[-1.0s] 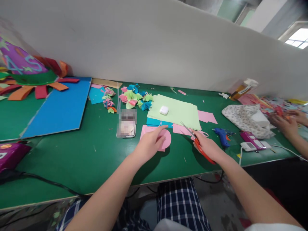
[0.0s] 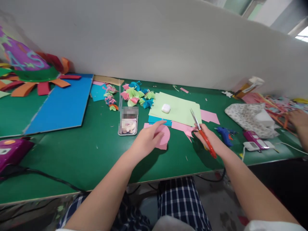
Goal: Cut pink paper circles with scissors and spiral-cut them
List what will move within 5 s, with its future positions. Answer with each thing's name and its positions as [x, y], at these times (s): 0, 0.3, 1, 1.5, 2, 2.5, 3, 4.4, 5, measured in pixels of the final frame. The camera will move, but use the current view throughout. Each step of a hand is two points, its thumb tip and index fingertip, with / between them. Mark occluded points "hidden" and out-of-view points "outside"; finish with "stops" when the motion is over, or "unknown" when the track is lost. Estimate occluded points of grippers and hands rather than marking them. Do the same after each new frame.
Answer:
pink paper circle: [162, 134] [163, 134] [168, 142] [149, 116] [153, 117] [155, 117] [150, 115] [143, 111] [147, 116]
red and yellow scissors: [200, 130] [204, 135] [179, 118] [174, 122] [169, 127] [169, 128] [167, 129] [172, 129] [178, 134]
left hand: [162, 133]/[165, 122] [163, 132]/[166, 122] [170, 142]/[170, 143] [151, 115]/[145, 110] [155, 117]/[149, 113] [157, 118]/[147, 108] [154, 115]/[147, 111] [146, 110]/[145, 113] [153, 114]/[152, 117]
right hand: [196, 133]/[194, 127] [200, 139]/[197, 132] [172, 118]/[175, 114] [168, 123]/[168, 118] [166, 137]/[162, 120] [165, 140]/[161, 120] [165, 147]/[160, 121] [161, 133]/[164, 123] [174, 144]/[170, 133]

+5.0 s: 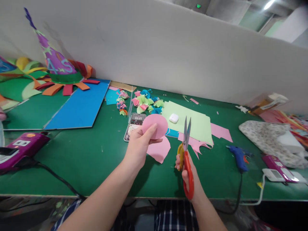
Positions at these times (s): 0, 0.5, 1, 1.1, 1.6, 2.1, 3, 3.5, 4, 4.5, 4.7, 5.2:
pink paper circle: [155, 126] [164, 133] [165, 134] [165, 134] [163, 132] stops
red and yellow scissors: [185, 148] [176, 155] [177, 156] [178, 156] [176, 157] stops
left hand: [161, 125]/[160, 128] [170, 132]/[168, 132] [172, 134]/[169, 133] [172, 134]/[169, 133] [169, 132]/[167, 133] [168, 132]/[166, 134] [168, 134]/[167, 133] stops
right hand: [180, 160]/[176, 146] [176, 175]/[171, 149] unknown

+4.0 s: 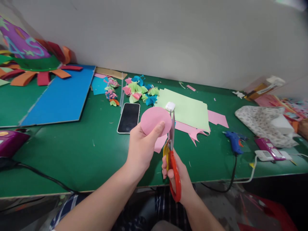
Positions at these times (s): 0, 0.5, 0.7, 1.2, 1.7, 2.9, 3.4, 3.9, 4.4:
pink paper circle: [156, 122] [156, 121] [156, 120] [156, 121] [156, 120] [154, 119] [153, 118] [153, 117] [153, 115]
left hand: [164, 122]/[163, 121] [165, 121]/[163, 123] [166, 121]/[163, 121] [165, 121]/[163, 121] [165, 121]/[162, 120] [164, 120]/[160, 120] [161, 120]/[158, 117] [162, 119]/[157, 117] [160, 117]/[155, 116]
right hand: [167, 167]/[162, 148] [166, 165]/[163, 149] [168, 167]/[163, 150] [170, 167]/[163, 148] [171, 168]/[164, 152] stops

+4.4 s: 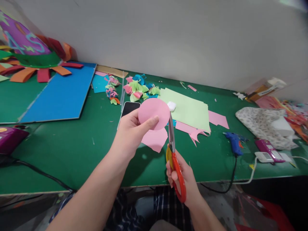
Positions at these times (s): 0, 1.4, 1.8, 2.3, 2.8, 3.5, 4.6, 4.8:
pink paper circle: [154, 114] [165, 123] [153, 113] [166, 123] [169, 126] [169, 126] [165, 123] [165, 122]
red and yellow scissors: [172, 149] [179, 153] [182, 160] [181, 153] [184, 149] [183, 149] [181, 149] [181, 149]
left hand: [162, 117]/[157, 116] [172, 125]/[166, 128] [160, 113]/[157, 115] [173, 125]/[167, 128] [175, 129]/[168, 135] [175, 129]/[168, 133] [172, 126]/[166, 126] [171, 125]/[165, 125]
right hand: [172, 169]/[166, 147] [190, 206]/[168, 148] [183, 166]/[167, 151] [196, 202]/[172, 144] [197, 190]/[173, 145] [194, 187]/[174, 148] [190, 184]/[172, 144] [191, 183]/[172, 144]

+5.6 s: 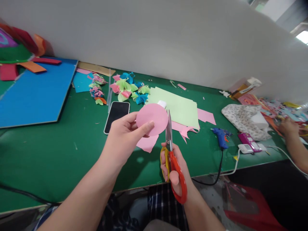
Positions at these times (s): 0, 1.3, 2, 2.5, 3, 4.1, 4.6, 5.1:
left hand: [155, 123]/[151, 123] [157, 123]/[152, 120] [160, 126]/[156, 128] [159, 127]/[154, 124] [157, 125]/[152, 118] [154, 121]/[148, 112] [153, 119]/[146, 110] [151, 117]/[144, 109]
right hand: [178, 179]/[161, 145] [183, 192]/[163, 142] [182, 184]/[163, 144] [177, 184]/[162, 145] [182, 183]/[162, 146] [177, 183]/[162, 149] [176, 174]/[161, 150] [168, 162]/[162, 150]

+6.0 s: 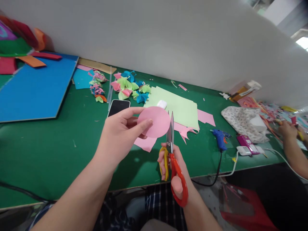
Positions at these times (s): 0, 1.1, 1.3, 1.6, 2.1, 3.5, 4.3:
pink paper circle: [154, 122] [155, 123] [155, 123] [155, 123] [155, 122] [150, 121] [146, 120]
left hand: [154, 121]/[149, 114] [156, 123]/[152, 118] [156, 122]/[153, 118] [156, 123]/[153, 118] [155, 122]/[151, 116] [151, 119]/[145, 108] [147, 116]/[141, 106]
right hand: [180, 193]/[162, 145] [175, 189]/[162, 145] [175, 187]/[162, 145] [177, 187]/[162, 146] [175, 187]/[162, 147] [181, 184]/[160, 149] [171, 172]/[159, 151]

